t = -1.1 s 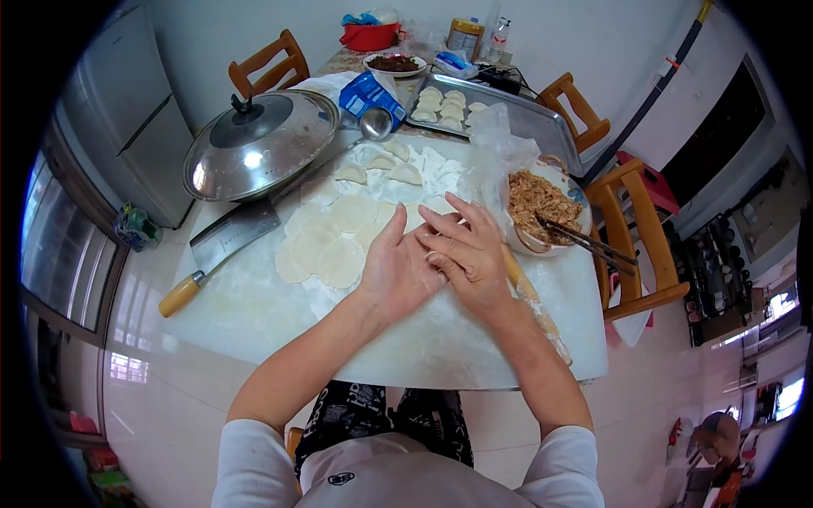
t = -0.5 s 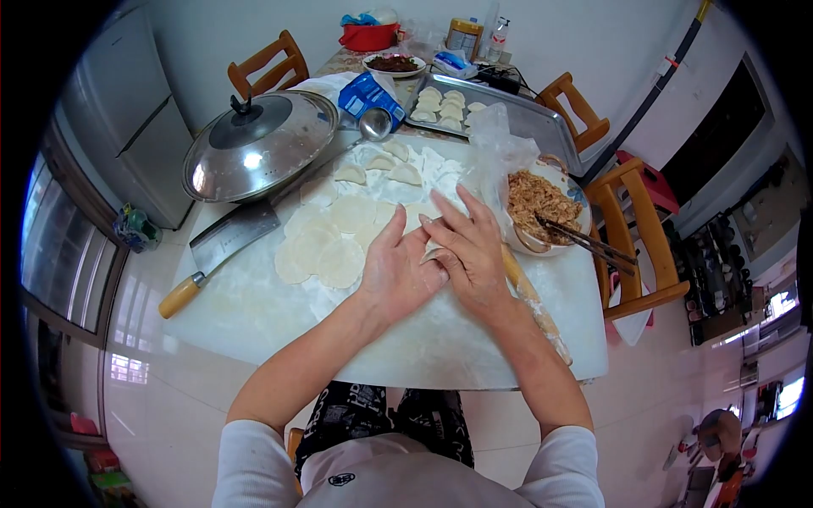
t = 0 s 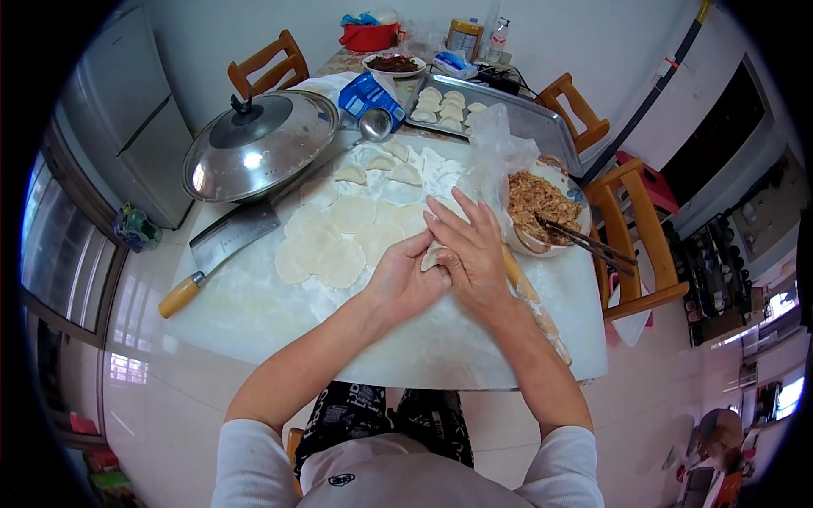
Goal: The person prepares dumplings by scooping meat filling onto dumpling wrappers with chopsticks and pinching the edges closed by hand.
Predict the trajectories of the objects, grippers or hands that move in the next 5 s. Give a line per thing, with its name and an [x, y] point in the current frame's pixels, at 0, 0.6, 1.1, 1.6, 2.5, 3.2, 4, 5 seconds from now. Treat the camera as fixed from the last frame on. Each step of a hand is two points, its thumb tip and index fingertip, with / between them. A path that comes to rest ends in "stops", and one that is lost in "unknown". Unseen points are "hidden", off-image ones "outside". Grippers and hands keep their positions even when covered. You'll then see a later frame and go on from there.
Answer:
left hand: [422, 226]/[449, 221] [420, 221]/[447, 213] [414, 216]/[444, 207] [415, 222]/[441, 214] [410, 217]/[446, 216] [408, 217]/[447, 221] [400, 208]/[453, 215] [398, 210]/[448, 218]
right hand: [431, 259]/[429, 215] [446, 242]/[442, 207] [446, 244]/[440, 213] [441, 250]/[435, 221] [432, 258]/[428, 243] [427, 271]/[430, 261] [437, 255]/[434, 211] [428, 266]/[426, 227]

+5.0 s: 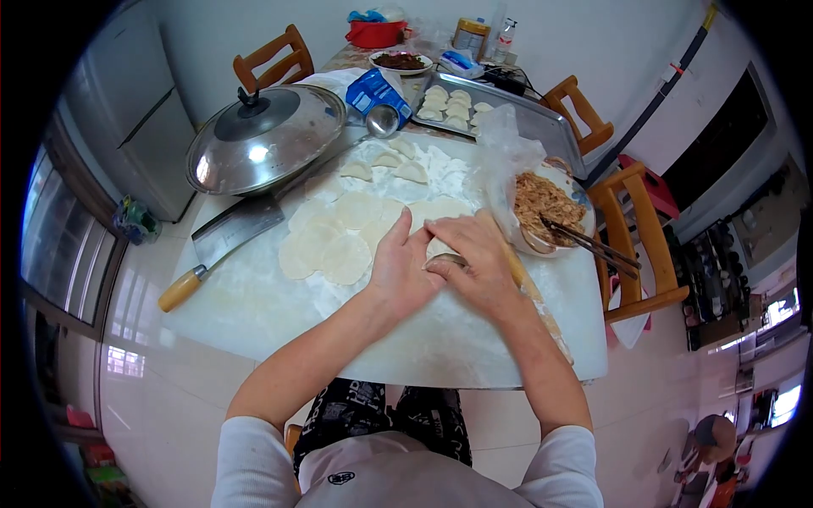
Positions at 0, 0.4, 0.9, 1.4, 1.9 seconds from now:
hand-folded white dumpling: [441, 251] [465, 233] [441, 161] [428, 149] [421, 154]
left hand: [406, 207]/[455, 216] [420, 219]/[460, 235] [445, 244]/[473, 259] [452, 247]/[476, 260] [482, 273]/[496, 284]
right hand: [435, 264]/[435, 224] [454, 242]/[453, 219] [433, 164]/[439, 150] [434, 148]/[439, 130] [443, 212]/[441, 199]

